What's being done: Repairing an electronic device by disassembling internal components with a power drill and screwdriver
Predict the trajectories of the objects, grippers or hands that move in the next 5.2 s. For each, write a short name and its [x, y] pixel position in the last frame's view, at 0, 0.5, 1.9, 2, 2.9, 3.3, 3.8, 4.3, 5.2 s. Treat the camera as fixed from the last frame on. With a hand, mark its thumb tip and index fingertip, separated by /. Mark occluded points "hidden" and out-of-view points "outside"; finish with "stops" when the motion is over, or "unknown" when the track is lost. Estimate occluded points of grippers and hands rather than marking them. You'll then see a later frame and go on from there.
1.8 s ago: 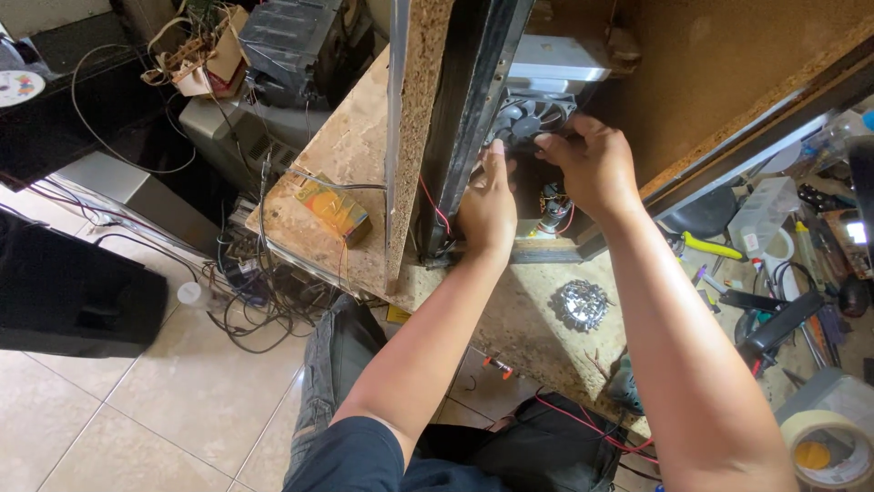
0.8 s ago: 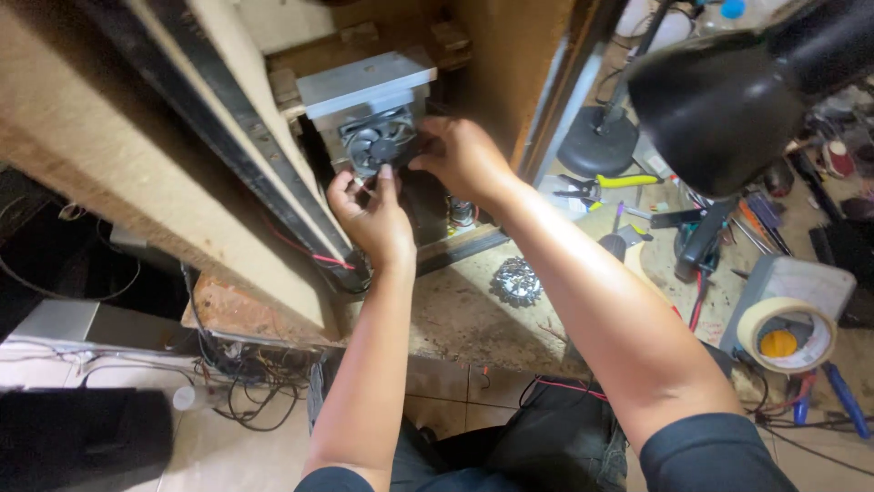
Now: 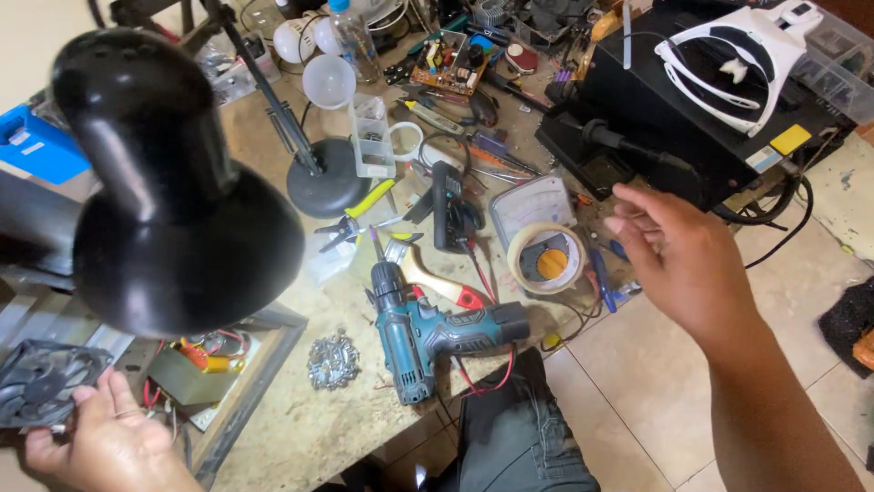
black cooling fan: [49, 384] [60, 414] [54, 364] [55, 368] [67, 363] [74, 358] [73, 359] [65, 351] [77, 344]
left hand: [94, 398]/[40, 417] [99, 390]/[54, 398] [71, 385]/[37, 408] [74, 390]/[42, 410] [78, 395]/[62, 399] [90, 390]/[76, 393] [81, 400]/[104, 377] [68, 409]/[113, 369] [86, 391]/[112, 366]
right hand: [611, 234]/[607, 197] [544, 190]/[533, 167] unknown

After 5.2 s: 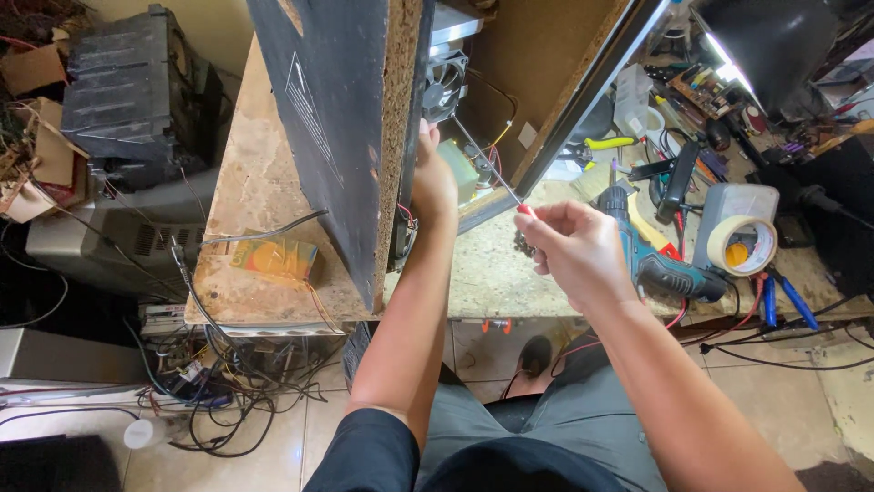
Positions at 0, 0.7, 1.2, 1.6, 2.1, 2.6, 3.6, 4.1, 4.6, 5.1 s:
black cooling fan: [442, 86] [432, 93] [426, 93] stops
long screwdriver with red and black handle: [508, 189] [515, 189] [528, 191] [523, 189] [520, 188] stops
left hand: [421, 125]/[430, 123] [422, 121]/[428, 122] [418, 125]/[391, 121] [423, 125]/[405, 130] [423, 124]/[405, 132] [426, 123]/[397, 129] [430, 119]/[397, 128] [438, 118]/[391, 126] stops
right hand: [519, 216]/[528, 218] [525, 233]/[542, 205] [539, 216]/[545, 224] [543, 212]/[544, 212] [544, 205]/[545, 215] [541, 210]/[542, 205] [542, 207]/[541, 206] [529, 223]/[541, 191] [541, 211]/[547, 206] [539, 208]/[541, 193]

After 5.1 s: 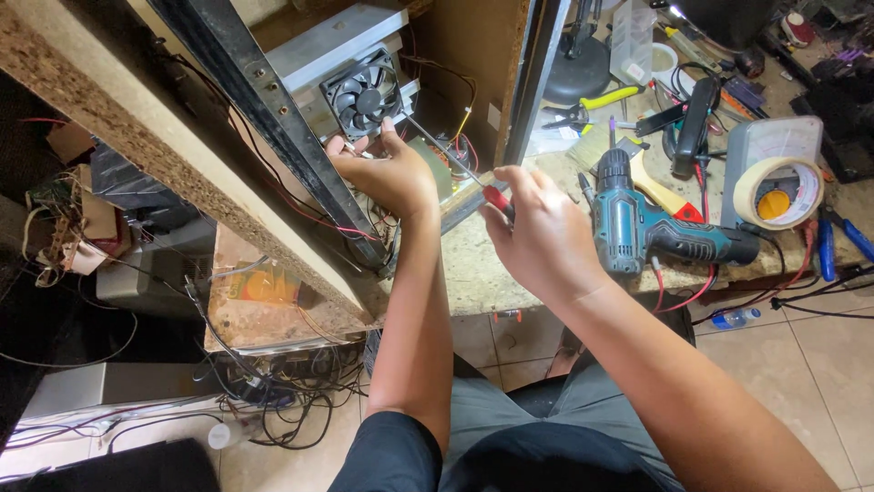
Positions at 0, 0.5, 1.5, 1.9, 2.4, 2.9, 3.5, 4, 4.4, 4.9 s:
left hand: [384, 125]/[339, 142] [385, 122]/[337, 138] [390, 122]/[338, 139] [399, 135]/[338, 131] [385, 117]/[316, 85] [382, 126]/[333, 73] stops
right hand: [493, 200]/[495, 184] [494, 202]/[504, 196] [483, 201]/[478, 198] [487, 199]/[482, 196] [494, 201]/[480, 181] [501, 194]/[486, 190] [505, 198]/[494, 198] [476, 190]/[468, 189] [473, 195]/[470, 192] [472, 187]/[470, 193]

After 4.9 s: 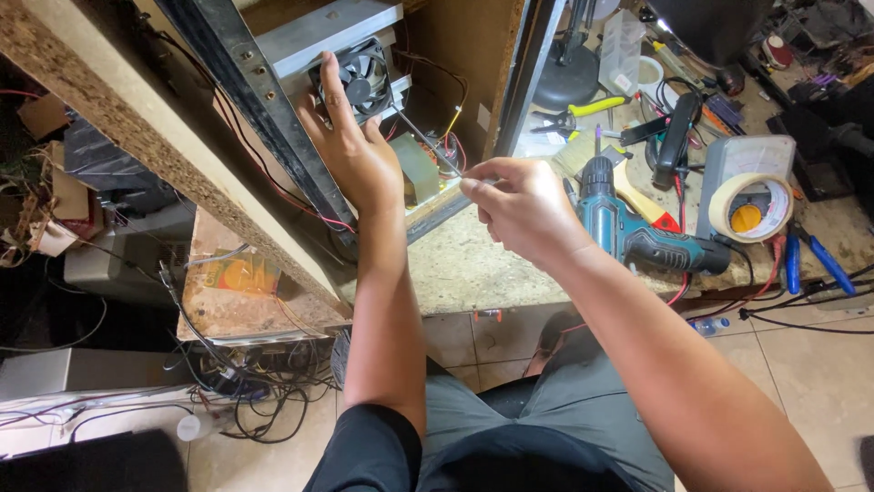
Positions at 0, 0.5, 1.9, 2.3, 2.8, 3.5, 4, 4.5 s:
long screwdriver with red and black handle: [456, 171] [579, 306] [658, 230] [634, 243] [653, 232] [686, 239] [685, 251] [671, 193]
black power plug with cord: [167, 275] [167, 275] [167, 275] [173, 282] [125, 307] [226, 374] [231, 362] hidden
left hand: [376, 120]/[326, 59] [398, 83]/[319, 81] [181, 379]/[172, 380] [151, 293]/[152, 289] [132, 320]/[126, 319] [232, 369]/[225, 370] [241, 357]/[236, 362] [189, 346]/[180, 334]
right hand: [464, 182]/[461, 189] [597, 338]/[590, 320] [667, 273]/[678, 243] [644, 290]/[655, 263] [659, 282]/[674, 258] [687, 287]/[701, 264] [692, 287]/[702, 266] [686, 225]/[678, 203]

